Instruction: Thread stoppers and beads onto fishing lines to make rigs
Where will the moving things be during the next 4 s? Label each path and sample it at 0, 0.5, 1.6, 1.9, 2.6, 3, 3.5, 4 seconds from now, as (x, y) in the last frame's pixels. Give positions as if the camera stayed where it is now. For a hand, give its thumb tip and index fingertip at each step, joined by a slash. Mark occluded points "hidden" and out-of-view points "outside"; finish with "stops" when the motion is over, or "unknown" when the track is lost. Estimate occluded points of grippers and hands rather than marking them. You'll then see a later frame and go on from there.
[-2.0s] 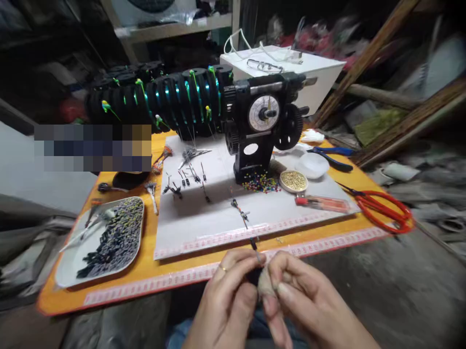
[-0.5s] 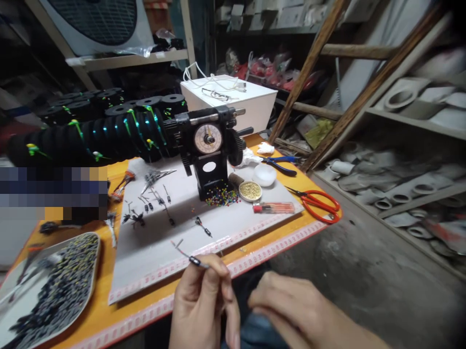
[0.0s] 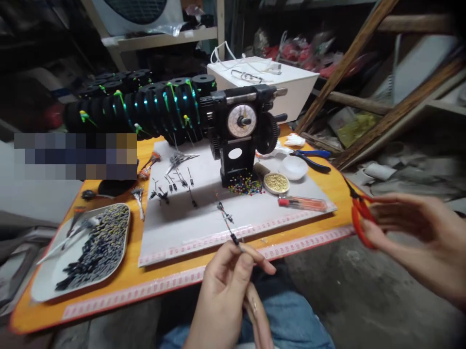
red-handled scissors: hidden hidden (290, 321) (288, 319) (320, 244) (337, 205) stops
fishing line rig with black stoppers: (234, 238) (231, 239) (229, 237) (228, 237) (225, 238) (221, 243) (220, 241) (220, 230)
left hand: (246, 248)/(261, 261) (243, 249)/(252, 260) (248, 247)/(252, 253) (249, 246)/(251, 255) (240, 251)/(248, 264) (224, 265)/(241, 252) (222, 283)/(243, 310) (182, 228)/(190, 220)

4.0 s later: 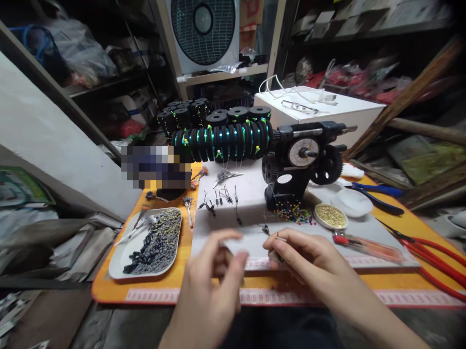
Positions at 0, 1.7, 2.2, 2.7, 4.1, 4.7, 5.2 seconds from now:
fishing line rig with black stoppers: (277, 255) hidden hidden hidden (248, 253) (250, 254) (260, 249)
small gray stopper: hidden hidden hidden (227, 306) (237, 320) (240, 319) (246, 313)
left hand: (243, 244)/(245, 237) outside/(181, 338) (152, 256)/(156, 261) (229, 309)/(221, 311) (242, 321)/(230, 311) (246, 315)/(235, 308) (243, 336)/(261, 316)

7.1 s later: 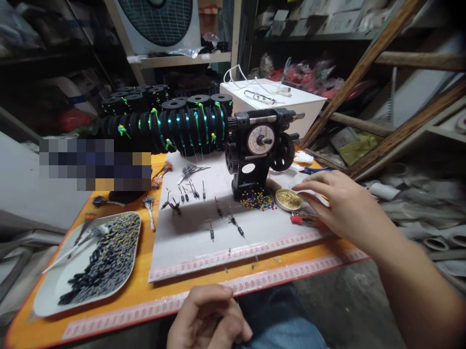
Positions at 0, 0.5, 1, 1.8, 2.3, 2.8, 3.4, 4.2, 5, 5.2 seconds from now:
fishing line rig with black stoppers: hidden hidden hidden (211, 237) (211, 236) (214, 253) (222, 262) (224, 259) (229, 261) (243, 255)
small gold bead: hidden hidden (263, 287) (245, 310) hidden hidden (239, 325) hidden hidden hidden
right hand: (301, 193)/(293, 193) (296, 193)/(292, 198) (266, 275)/(264, 288) (248, 305)/(250, 319) (242, 325)/(236, 334) outside (248, 309)/(258, 312) (255, 307)/(255, 312) unknown

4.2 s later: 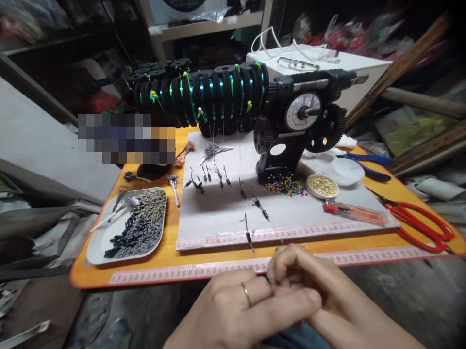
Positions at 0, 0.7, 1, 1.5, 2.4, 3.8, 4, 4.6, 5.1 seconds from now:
fishing line rig with black stoppers: (249, 238) (257, 239) (275, 234) (248, 238) (236, 234) (247, 238) (242, 237) (255, 250) (240, 241)
left hand: (287, 318)/(313, 295) (256, 281)/(257, 256) (282, 279)/(301, 244) (259, 269)/(279, 271) (250, 259)/(260, 269) (256, 263)/(262, 273) (253, 260)/(268, 264) (262, 269)/(250, 270) (251, 267)/(259, 276)

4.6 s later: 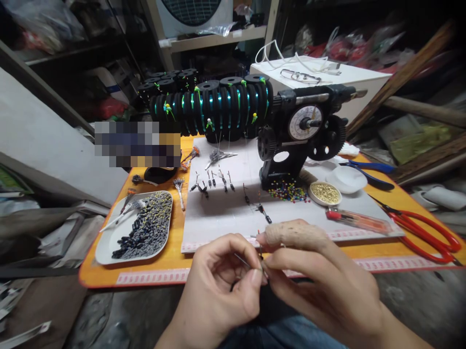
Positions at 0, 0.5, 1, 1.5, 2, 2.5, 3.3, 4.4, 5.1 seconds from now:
fishing line rig with black stoppers: (260, 254) (245, 245) (240, 244) (243, 246) (244, 248) (254, 253) (266, 257) (263, 244) (260, 236)
left hand: (266, 273)/(255, 273) (256, 271)/(264, 279) (255, 273)/(268, 275) (252, 276)/(261, 279) (258, 279)/(264, 296) (263, 280)/(261, 290) (273, 284)/(263, 287) (276, 268)/(253, 266) (271, 261)/(265, 251)
right hand: (271, 266)/(260, 267) (275, 266)/(269, 269) (275, 268)/(271, 275) (273, 269)/(269, 280) (264, 281)/(263, 293) (277, 290)/(266, 281) (276, 280)/(274, 293) (287, 280)/(270, 267) (282, 262)/(273, 262)

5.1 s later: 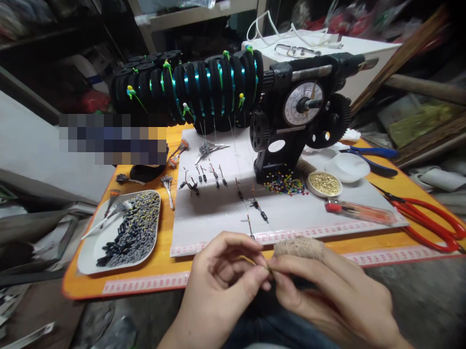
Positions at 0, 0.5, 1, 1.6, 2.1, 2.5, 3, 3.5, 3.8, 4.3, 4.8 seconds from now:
fishing line rig with black stoppers: (253, 238) (253, 218) (244, 216) (242, 218) (248, 218) (250, 219) (251, 219) (251, 219) (250, 219) (265, 244) (259, 253)
left hand: (264, 266)/(258, 256) (234, 251)/(251, 237) (236, 240)/(243, 243) (230, 244)/(237, 249) (228, 243)/(236, 248) (227, 242)/(236, 249) (226, 242)/(236, 247) (228, 243)/(236, 249) (228, 243)/(236, 248) (250, 306)/(266, 319) (290, 253)/(302, 281)
right hand: (277, 266)/(266, 268) (266, 237)/(259, 240) (268, 239)/(261, 236) (263, 240)/(257, 239) (277, 238)/(272, 238) (280, 235)/(275, 237) (282, 239)/(277, 239) (283, 243)/(278, 241) (281, 240)/(276, 239) (292, 275)/(290, 285) (297, 309)/(291, 322)

